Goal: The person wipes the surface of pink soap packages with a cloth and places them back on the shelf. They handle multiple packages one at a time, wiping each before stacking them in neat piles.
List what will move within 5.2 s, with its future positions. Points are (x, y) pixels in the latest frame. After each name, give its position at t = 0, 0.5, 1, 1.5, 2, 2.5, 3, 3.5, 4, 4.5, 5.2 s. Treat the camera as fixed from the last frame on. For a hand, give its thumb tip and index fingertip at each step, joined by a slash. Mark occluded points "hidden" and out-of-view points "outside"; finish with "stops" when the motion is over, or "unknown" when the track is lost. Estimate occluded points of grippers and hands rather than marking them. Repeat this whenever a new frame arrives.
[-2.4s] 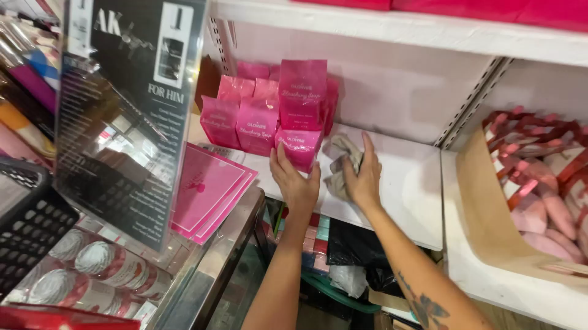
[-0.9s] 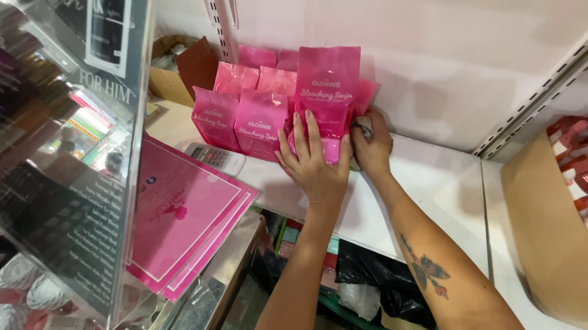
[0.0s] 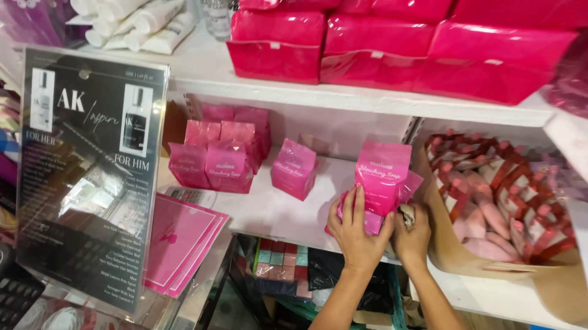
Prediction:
beige cloth: (404, 220) (409, 248) (410, 263) (432, 285) (449, 306) outside outside outside outside outside outside
pink soap package: (360, 218) (367, 222) (381, 217) (371, 220) (386, 224) (406, 282) (425, 300) outside outside outside outside
pink soap package: (407, 186) (422, 181) (397, 195) stops
pink soap package: (380, 176) (389, 172) (335, 180) stops
left hand: (389, 216)/(360, 187) (405, 203)/(373, 175) (404, 238)/(354, 192) (373, 245)/(344, 196) (389, 251)/(357, 207) (408, 267)/(391, 252) (403, 301)/(420, 312) (426, 307)/(422, 310) (435, 316)/(433, 320) (446, 315)/(427, 304) (411, 303)/outside
right hand: (398, 213)/(408, 204) (412, 236)/(421, 222) (419, 246)/(421, 232) (459, 265)/(432, 253) (485, 300)/(456, 278) outside/(501, 316) outside/(418, 318) outside/(510, 325) outside/(485, 327) outside outside

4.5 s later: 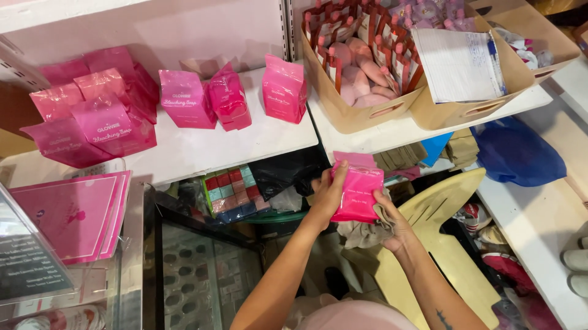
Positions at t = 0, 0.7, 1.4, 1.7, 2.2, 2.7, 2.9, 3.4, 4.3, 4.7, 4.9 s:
beige cloth: (369, 229) (393, 176) (365, 168) (336, 184) (343, 176) (256, 184) (244, 175) (286, 141) (304, 154) (340, 180) (367, 190)
pink soap package: (356, 191) (345, 184) (352, 197) (331, 187) (307, 184) (215, 157) (194, 146) (191, 141) stops
pink soap package: (285, 89) (285, 89) (285, 89) (285, 89) (285, 89) (285, 89) (285, 89) (285, 89) (290, 107) (307, 146) (322, 167)
left hand: (342, 165)/(336, 167) (313, 168)/(356, 173) (330, 171)/(363, 178) (314, 175)/(345, 179) (286, 176)/(306, 175) (222, 153)/(174, 148) (204, 141)/(154, 136) (254, 113)/(246, 97) (282, 131)/(273, 124) (308, 152)/(304, 144) (311, 163)/(317, 158)
right hand: (382, 189)/(369, 187) (383, 177)/(388, 157) (364, 165)/(375, 146) (345, 185)/(352, 155) (338, 164)/(344, 154) (254, 159)/(247, 167) (242, 148)/(237, 153) (284, 133)/(291, 119) (300, 148)/(302, 133) (342, 163)/(337, 158) (366, 170)/(359, 166)

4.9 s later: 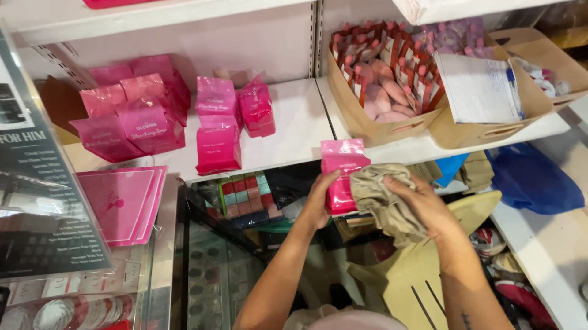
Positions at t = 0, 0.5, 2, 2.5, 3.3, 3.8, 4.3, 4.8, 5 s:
beige cloth: (388, 200) (363, 206) (407, 245) (360, 211) (367, 184) (338, 178) (322, 166) (319, 169) (322, 175)
pink soap package: (219, 146) (219, 146) (219, 146) (219, 146) (219, 146) (219, 146) (219, 146) (225, 154) (265, 155)
pink soap package: (344, 176) (376, 188) (387, 210) (345, 197) (325, 168) (320, 123) (319, 111) stops
left hand: (334, 171)/(338, 168) (358, 205)/(370, 190) (374, 195)/(362, 194) (330, 188)/(353, 190) (309, 157)/(328, 154) (336, 118)/(289, 109) (266, 146)/(238, 137) (242, 159)/(204, 153) (281, 165)/(243, 154)
right hand: (388, 180)/(381, 176) (352, 218)/(356, 194) (412, 203)/(391, 200) (358, 216)/(358, 190) (366, 175)/(376, 163) (334, 183)/(343, 165) (321, 169)/(317, 145) (315, 170)/(315, 150) (322, 178)/(319, 156)

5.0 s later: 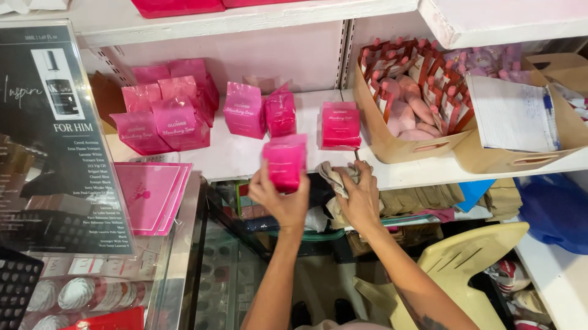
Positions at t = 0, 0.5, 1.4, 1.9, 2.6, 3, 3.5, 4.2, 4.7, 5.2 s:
beige cloth: (338, 188) (355, 183) (326, 168) (330, 174) (356, 177) (368, 207) (391, 234) (407, 205) (350, 214) (386, 199)
pink soap package: (285, 162) (343, 108) (346, 98) stops
pink soap package: (280, 112) (280, 112) (280, 112) (285, 117) (336, 183) (367, 208) (368, 204) (364, 216) (355, 208) (352, 173)
left hand: (299, 174)/(264, 160) (361, 120)/(334, 103) (299, 154)/(274, 141) (302, 133)/(269, 130) (317, 180)/(334, 174) (346, 200)/(368, 202) (368, 208)/(358, 190) (331, 199)/(371, 204) (336, 203)/(351, 196) (326, 158)/(337, 160)
right hand: (337, 191)/(337, 169) (346, 197)/(346, 171) (318, 169)/(317, 145) (326, 176)/(322, 153) (353, 174)/(366, 155) (366, 226)/(358, 196) (411, 207)/(389, 206) (387, 205)/(393, 190) (346, 222)/(335, 199) (378, 199)/(403, 188)

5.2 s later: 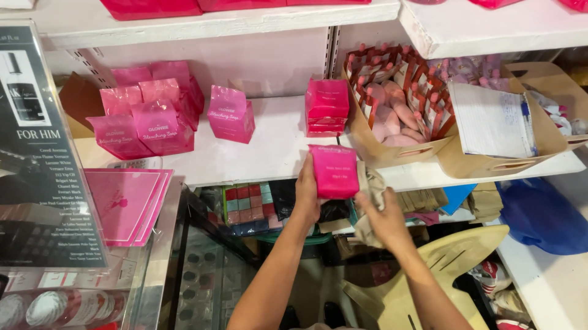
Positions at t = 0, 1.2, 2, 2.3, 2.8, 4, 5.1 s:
beige cloth: (369, 197) (352, 169) (269, 157) (278, 144) (293, 150) (323, 216) (371, 252)
pink soap package: (334, 171) (334, 144) stops
pink soap package: (231, 115) (231, 115) (236, 111) (241, 113) (265, 136) (318, 220) (365, 215)
left hand: (309, 156)/(321, 159) (283, 150)/(277, 142) (233, 137)/(208, 119) (247, 136)/(222, 121) (262, 158)/(246, 148) (304, 201)/(325, 199) (347, 198)/(356, 197)
right hand: (361, 197)/(386, 186) (337, 178)/(357, 166) (274, 163)/(273, 138) (277, 145)/(287, 129) (289, 143)/(294, 134) (332, 235)/(319, 204) (383, 219)/(375, 214)

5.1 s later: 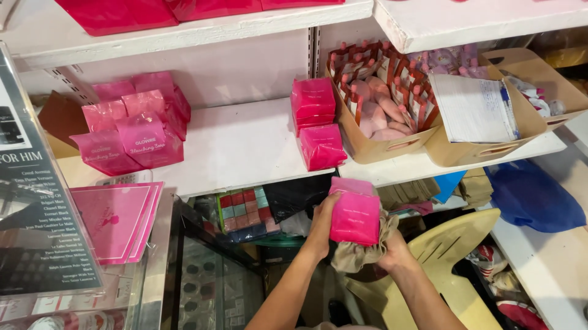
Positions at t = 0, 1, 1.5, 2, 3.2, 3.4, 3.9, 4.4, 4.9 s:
beige cloth: (363, 248) (361, 175) (340, 150) (338, 138) (239, 148) (230, 149) (213, 130) (193, 118) (189, 119)
pink soap package: (355, 212) (327, 133) (321, 128) (319, 116) (314, 116) stops
pink soap package: (149, 140) (149, 140) (149, 140) (149, 140) (149, 140) (149, 140) (149, 140) (149, 140) (137, 130)
left hand: (335, 196)/(344, 195) (330, 124)/(301, 124) (312, 117)/(293, 105) (311, 105)/(293, 95) (206, 148)/(185, 141) (188, 147)/(157, 144) (172, 131)/(119, 146) (168, 128)/(120, 148) (169, 127)/(120, 147)
right hand: (372, 214)/(364, 211) (345, 182)/(360, 162) (321, 168)/(354, 135) (322, 154)/(350, 126) (249, 171)/(237, 137) (236, 164)/(222, 132) (196, 132)/(202, 123) (174, 118)/(179, 105) (178, 112)/(168, 105)

